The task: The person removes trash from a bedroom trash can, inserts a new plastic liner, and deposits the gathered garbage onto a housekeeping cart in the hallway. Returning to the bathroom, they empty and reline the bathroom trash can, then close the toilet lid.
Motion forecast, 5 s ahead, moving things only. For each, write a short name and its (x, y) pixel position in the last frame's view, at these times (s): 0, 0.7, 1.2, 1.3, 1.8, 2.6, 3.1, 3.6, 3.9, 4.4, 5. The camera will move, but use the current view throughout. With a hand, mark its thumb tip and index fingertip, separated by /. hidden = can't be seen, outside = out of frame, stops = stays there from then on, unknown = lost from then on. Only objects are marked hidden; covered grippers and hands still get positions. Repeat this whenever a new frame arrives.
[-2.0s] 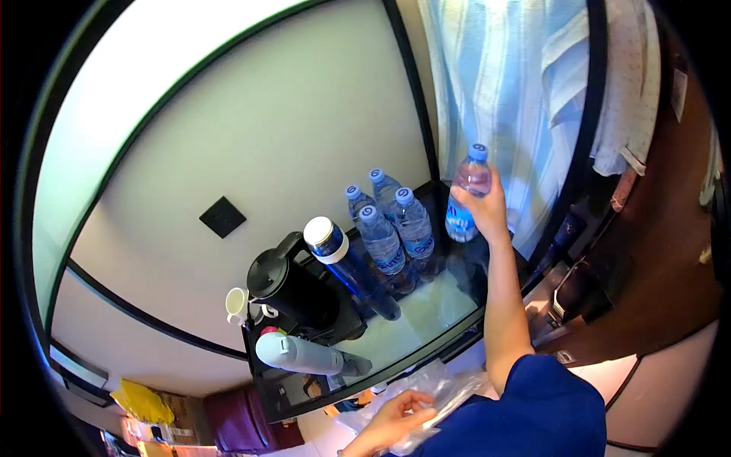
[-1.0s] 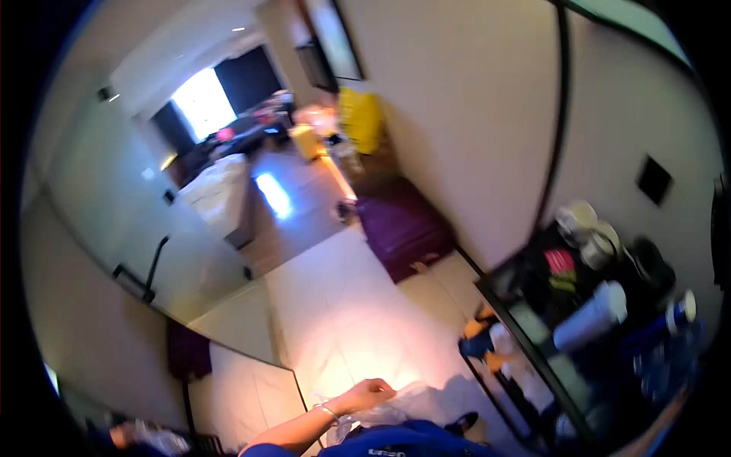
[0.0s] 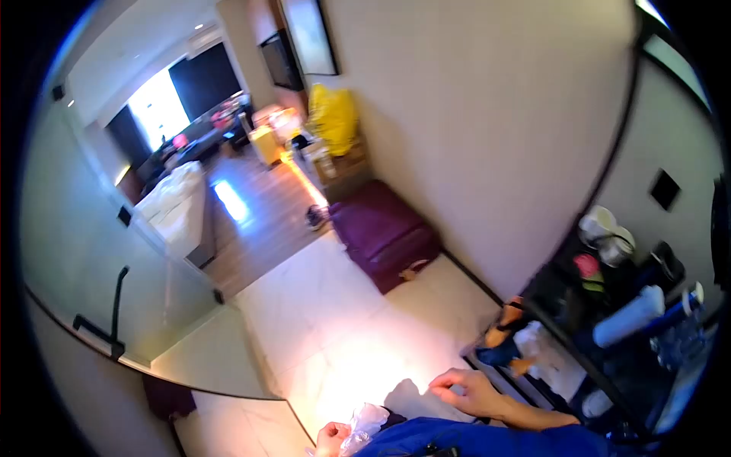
clear plastic bin liner: (365, 426) (241, 295) (221, 209) (219, 198) (216, 157) (210, 139) (204, 129) (211, 122) (203, 124) (195, 127) (200, 130)
left hand: (343, 423)/(344, 426) (228, 294)/(229, 299) (199, 239)/(200, 246) (204, 221)/(204, 226) (217, 149)/(218, 151) (212, 135)/(212, 135) (184, 143)/(185, 144) (201, 131)/(203, 130) stops
right hand: (437, 392)/(435, 384) (303, 244)/(305, 242) (221, 201)/(220, 203) (225, 186)/(224, 189) (225, 148)/(224, 147) (214, 136)/(214, 138) (206, 126)/(207, 128) (214, 117)/(214, 119) (204, 121)/(204, 121) (201, 120)/(203, 121) (207, 126)/(209, 126)

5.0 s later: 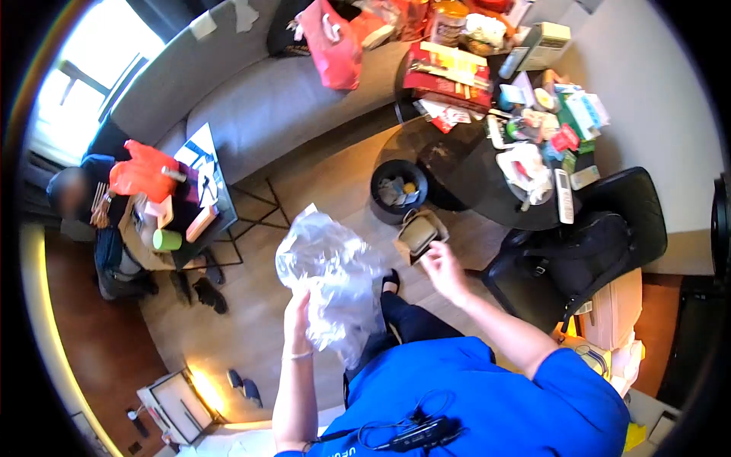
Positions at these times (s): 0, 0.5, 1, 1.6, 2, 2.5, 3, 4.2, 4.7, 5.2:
clear plastic bin liner: (332, 280) (339, 270) (376, 280) (365, 277) (365, 266) (321, 293) (301, 273) (316, 214) (324, 212) (327, 206)
crumpled bundle of spare clear bags: hidden hidden hidden hidden hidden hidden hidden (309, 226) (311, 230) (317, 240)
black trash can outer shell: (399, 190) (399, 190) (399, 190) (399, 190) (399, 190) (397, 192) (363, 220) (384, 156) stops
dark inner trash bucket: hidden hidden hidden hidden hidden (396, 190) (364, 215) (360, 212) (361, 219) (361, 219)
clear bag filled with trash: (399, 191) (399, 191) (399, 191) (399, 191) (399, 191) (399, 191) (365, 211) (359, 209) (361, 214) (359, 200)
left hand: (311, 291)/(322, 286) (312, 266)/(316, 261) (365, 265)/(361, 260) (368, 274)/(370, 278) (301, 290)/(308, 294) (281, 317)/(281, 315) (285, 286)/(280, 290) (333, 221)/(330, 208) (339, 221)/(335, 221) (344, 231)/(346, 224)
right hand: (413, 265)/(419, 254) (361, 265)/(362, 262) (405, 288)/(401, 287) (375, 281)/(387, 278) (427, 259)/(431, 257) (379, 215)/(383, 207) (361, 246)/(361, 242) (377, 173)/(376, 169) (386, 223)/(391, 224) (341, 229)/(345, 229)

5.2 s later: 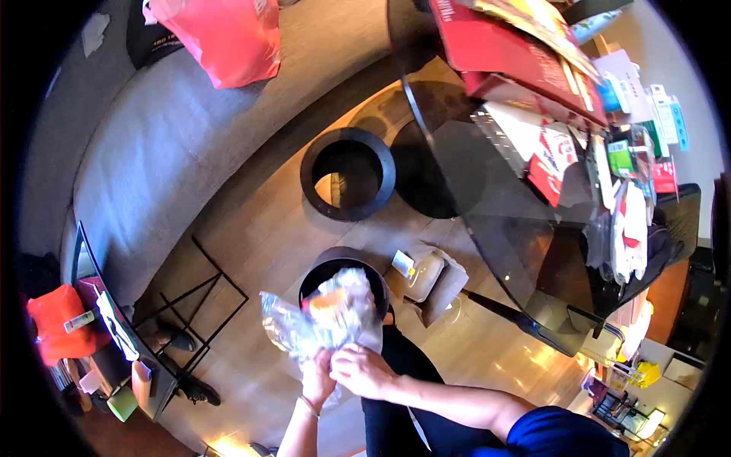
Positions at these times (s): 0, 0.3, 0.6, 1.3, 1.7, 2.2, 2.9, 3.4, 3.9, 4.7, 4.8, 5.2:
clear plastic bin liner: (292, 327) (306, 377) (327, 399) (363, 361) (370, 348) (373, 348) (414, 425) (403, 424) (335, 365) (333, 305) (322, 299) (321, 310)
crumpled bundle of spare clear bags: (303, 388) (323, 418) (344, 445) (396, 348) (385, 363) (371, 383) outside outside (294, 435) (285, 339) (283, 347) (298, 374)
clear bag filled with trash: (345, 308) (365, 353) (402, 372) (470, 319) (442, 285) (432, 284) stops
brown paper bag with receipt: (429, 282) (429, 282) (429, 282) (420, 279) (413, 290) (419, 280) stops
left hand: (337, 363)/(336, 349) (370, 415)/(377, 413) (382, 432)/(379, 415) (418, 320)/(404, 321) (412, 320)/(408, 326) (399, 361)/(386, 356) (368, 430)/(362, 428) (325, 431)/(323, 429) (258, 403)/(256, 400) (313, 323)/(307, 318) (309, 324)/(297, 320) (285, 340)/(286, 340)
right hand: (337, 379)/(342, 375) (382, 411)/(365, 385) (420, 382)/(414, 372) (491, 305)/(481, 305) (453, 281)/(451, 280) (435, 315)/(425, 299) (430, 362)/(429, 364) (450, 355)/(450, 354) (420, 305)/(409, 305) (329, 298)/(326, 295) (333, 294)/(325, 289) (375, 276)/(370, 276)

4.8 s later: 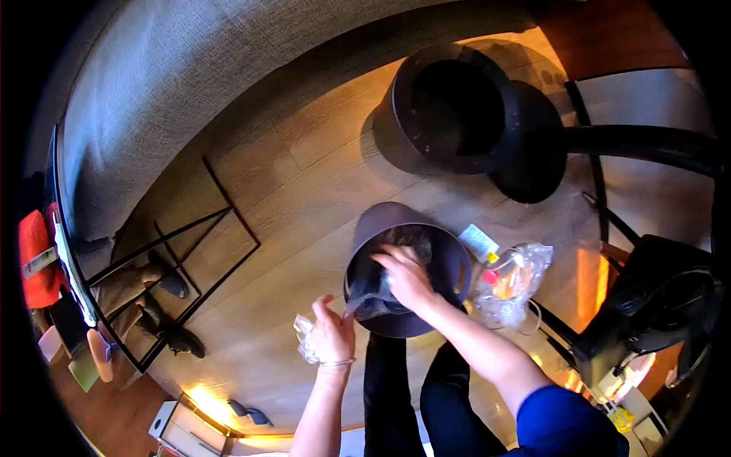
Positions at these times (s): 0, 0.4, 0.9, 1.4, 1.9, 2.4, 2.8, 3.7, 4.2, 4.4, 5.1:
clear plastic bin liner: (386, 280) (377, 294) (374, 287) (367, 283) (374, 288) (372, 289) (372, 289) hidden hidden hidden hidden
crumpled bundle of spare clear bags: (307, 338) (318, 370) (327, 350) (318, 352) (330, 360) (357, 412) (374, 442) hidden hidden hidden (395, 388)
black trash can outer shell: (445, 110) (445, 110) (445, 110) (445, 110) (445, 110) (445, 110) (479, 120) (349, 294) (364, 214) (448, 159) (530, 144)
dark inner trash bucket: (407, 267) (407, 267) (407, 267) (407, 267) (407, 267) (407, 267) (407, 267) (407, 267) (370, 225) (463, 163) (566, 148)
left hand: (352, 310)/(336, 301) (307, 321)/(309, 320) (302, 285)/(320, 295) (294, 312)/(300, 314) (318, 317)/(311, 310) (307, 333)/(295, 325) (360, 412)/(358, 410) (416, 449)/(411, 447) (399, 444)/(390, 437) (394, 441)/(386, 434) (437, 360)/(429, 359)
right hand: (396, 271)/(384, 261) (461, 259)/(452, 256) (432, 247)/(420, 256) (436, 285)/(443, 272) (363, 249)/(363, 242) (457, 234)/(461, 200) (490, 225)/(493, 197) (381, 385)/(377, 380) (394, 286)/(393, 282) (467, 239)/(464, 233) (551, 210)/(567, 177)

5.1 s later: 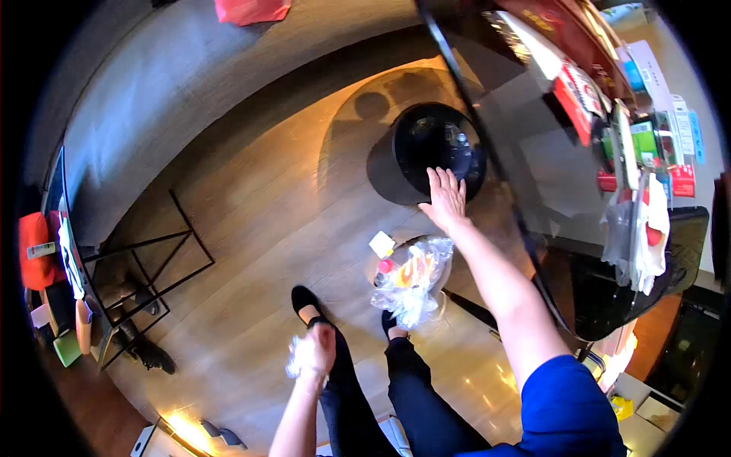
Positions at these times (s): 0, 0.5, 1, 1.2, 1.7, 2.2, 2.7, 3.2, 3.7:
crumpled bundle of spare clear bags: (298, 356) (367, 305) (364, 375) outside hidden hidden hidden (595, 425) hidden
clear bag filled with trash: (412, 280) (424, 270) (418, 283) (423, 303) (416, 363) (406, 422) (482, 454) outside outside
brown paper bag with receipt: (405, 268) (410, 265) (403, 270) (408, 287) (406, 342) (401, 398) (478, 439) outside outside
left hand: (332, 333)/(327, 334) (409, 288)/(405, 274) (404, 364)/(410, 339) (350, 450)/(339, 442) unknown
right hand: (429, 200)/(435, 169) (440, 284)/(433, 286) (425, 281)/(421, 291) (430, 294)/(433, 310) unknown

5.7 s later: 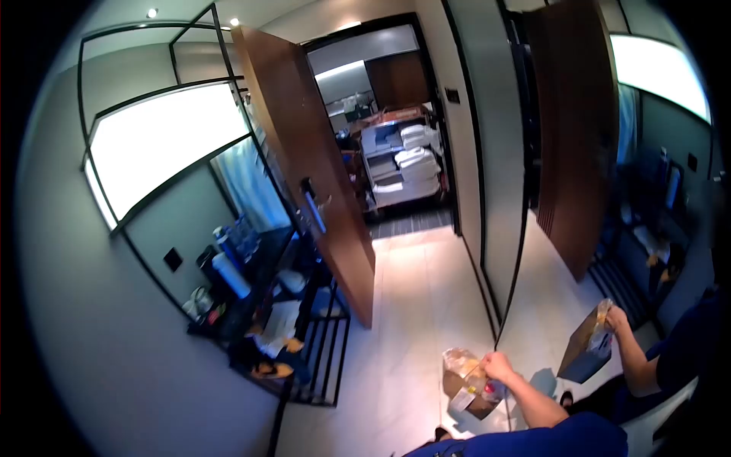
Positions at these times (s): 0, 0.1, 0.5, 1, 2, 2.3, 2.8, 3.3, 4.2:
crumpled bundle of spare clear bags: hidden hidden hidden hidden (360, 165) (343, 133) (325, 119) (317, 109) (325, 117)
clear bag filled with trash: hidden hidden (440, 240) (407, 183) hidden hidden (336, 108) (327, 101) (338, 108)
brown paper bag with receipt: hidden hidden (441, 249) (409, 187) (377, 154) (360, 128) (342, 121) (330, 115) (340, 120)

